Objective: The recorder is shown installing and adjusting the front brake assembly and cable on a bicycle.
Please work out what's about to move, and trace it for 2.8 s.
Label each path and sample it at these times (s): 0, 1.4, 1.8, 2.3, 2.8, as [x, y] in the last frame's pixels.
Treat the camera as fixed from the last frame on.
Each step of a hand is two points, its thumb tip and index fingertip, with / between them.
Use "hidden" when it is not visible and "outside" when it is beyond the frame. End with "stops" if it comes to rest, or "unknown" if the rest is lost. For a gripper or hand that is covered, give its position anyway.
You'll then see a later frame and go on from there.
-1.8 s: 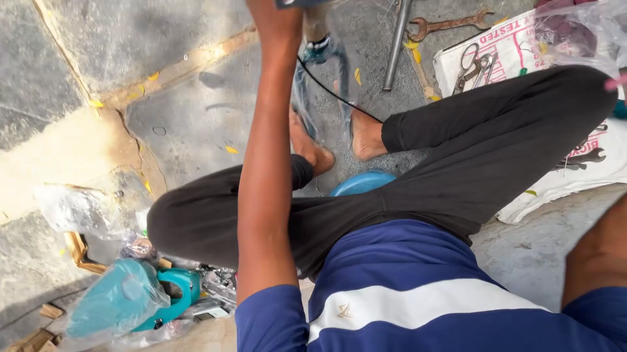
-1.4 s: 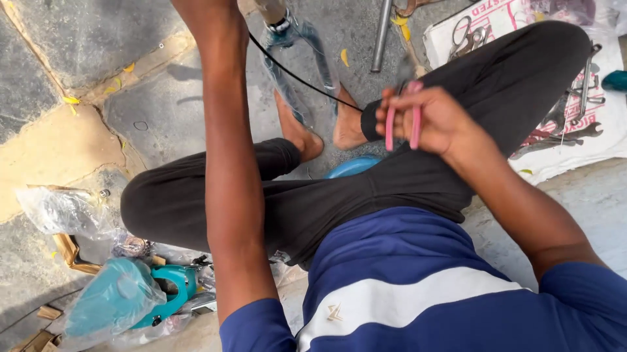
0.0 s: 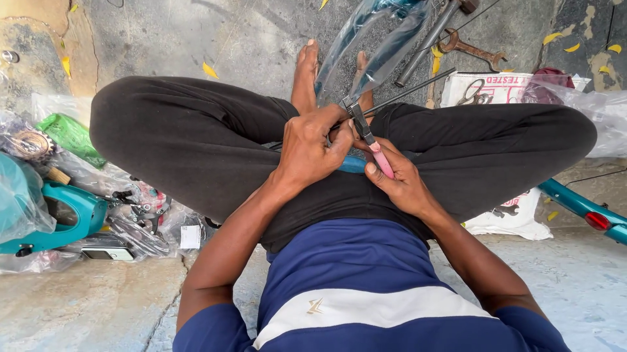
pink-handled cutting pliers: [371, 142] [344, 129] [381, 133] [417, 107] [417, 107]
black brake cable housing: [392, 100] [374, 131] [335, 135] [358, 134] [327, 149]
left hand: [347, 122]/[344, 124] [364, 148]/[353, 147] [359, 163]/[340, 136] [277, 94]/[272, 87] [264, 114]/[228, 118]
right hand: [365, 168]/[355, 144] [336, 138]/[336, 146] [367, 133]/[359, 141] [408, 109]/[395, 116] [354, 107]/[347, 114]

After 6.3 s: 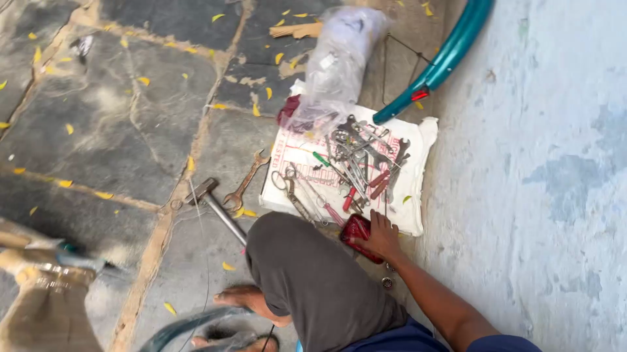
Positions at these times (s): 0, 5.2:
black brake cable housing: [268, 337] [195, 326]
right hand: [353, 235]/[376, 207] [271, 289]/[269, 284]

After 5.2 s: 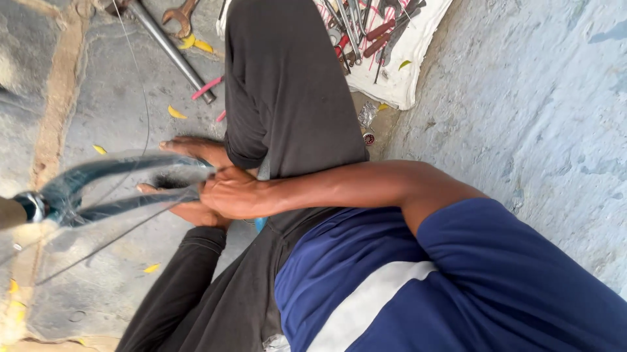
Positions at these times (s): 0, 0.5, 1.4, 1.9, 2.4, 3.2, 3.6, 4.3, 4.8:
black brake cable housing: [120, 237] [143, 244] stops
small clear packet of ferrules: hidden hidden [163, 260] [167, 254] [168, 254] [176, 252] [190, 244] [182, 237] [184, 238]
right hand: [214, 199]/[211, 192] [365, 67]/[367, 55] [168, 251]/[139, 266] [174, 252]/[166, 247] [181, 250]/[171, 246] [180, 250]/[166, 248] [175, 237]/[175, 235] [175, 239]/[170, 231] [183, 236]/[182, 229]

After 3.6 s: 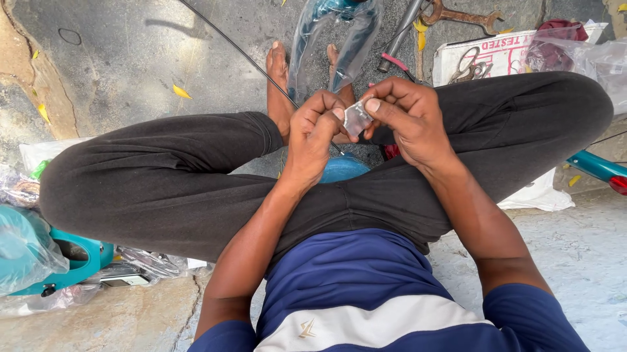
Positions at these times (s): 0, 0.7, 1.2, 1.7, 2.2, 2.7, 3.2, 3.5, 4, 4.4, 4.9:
small clear packet of ferrules: [357, 118] [355, 106] [351, 108] [352, 112] [344, 131] [349, 104] [346, 91] [349, 92] [344, 96] stops
left hand: [339, 109]/[347, 114] [355, 115]/[351, 119] [355, 117]/[342, 128] [350, 108]/[351, 102] [345, 103]/[348, 120] [339, 97]/[347, 97] [343, 101]/[346, 94] [348, 106]/[348, 93] [351, 107]/[348, 93] [352, 108]/[342, 85] [352, 106]/[343, 89]
right hand: [370, 102]/[363, 100] [368, 103]/[365, 94] [364, 108]/[362, 103] [359, 114]/[360, 110] [358, 121]/[362, 122] [363, 97]/[362, 101] [358, 101]/[357, 94] [360, 102]/[354, 93] [361, 99]/[356, 97] [361, 103]/[356, 101] [360, 104]/[357, 94]

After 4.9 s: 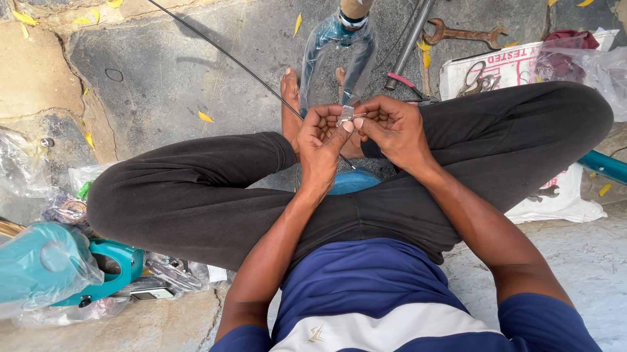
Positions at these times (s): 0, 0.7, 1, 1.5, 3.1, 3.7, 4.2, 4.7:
small clear packet of ferrules: [346, 116] [351, 121] [349, 120] [343, 118] [61, 294] [182, 260] hidden hidden
plastic-wrapped teal bicycle fork with handlebar: [343, 37] [343, 37] [343, 37] [343, 37] [343, 37] hidden hidden [391, 65]
left hand: [351, 124]/[342, 109] [349, 122]/[347, 112] [349, 120]/[351, 115] [347, 119]/[345, 111] [69, 287]/[70, 285] [188, 255]/[182, 255] [147, 220]/[128, 223] [97, 235]/[87, 234]
right hand: [358, 122]/[356, 113] [359, 123]/[356, 119] [357, 123]/[354, 114] [353, 120]/[353, 113] [389, 61]/[393, 42] unknown

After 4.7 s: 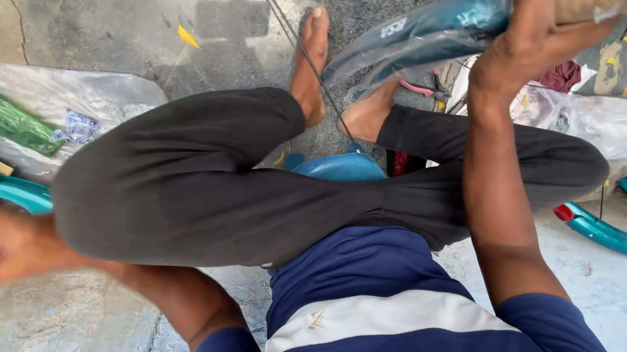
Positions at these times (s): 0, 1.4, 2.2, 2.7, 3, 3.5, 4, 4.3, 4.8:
black brake cable housing: [317, 76] [317, 76] [317, 76] [307, 41] [377, 207] [413, 199] [382, 203] [392, 186] [403, 166]
thin steel brake wire: hidden hidden hidden hidden hidden hidden [352, 116] [376, 91] outside
plastic-wrapped teal bicycle fork with handlebar: [465, 27] [465, 12] [448, 59] stops
left hand: [7, 146]/outside [338, 7]/outside [310, 132]/[309, 116] [333, 151]/[333, 146] [407, 173]/[395, 178] [425, 170]/[430, 150] [451, 197]/[450, 192] [456, 180]/[460, 183] [437, 148]/[429, 137]
right hand: [538, 6]/outside outside [386, 129]/[388, 111] [343, 122]/[343, 99] [365, 188]/[356, 178] [477, 151]/[491, 128] [416, 132]/[427, 115] [615, 137]/outside outside

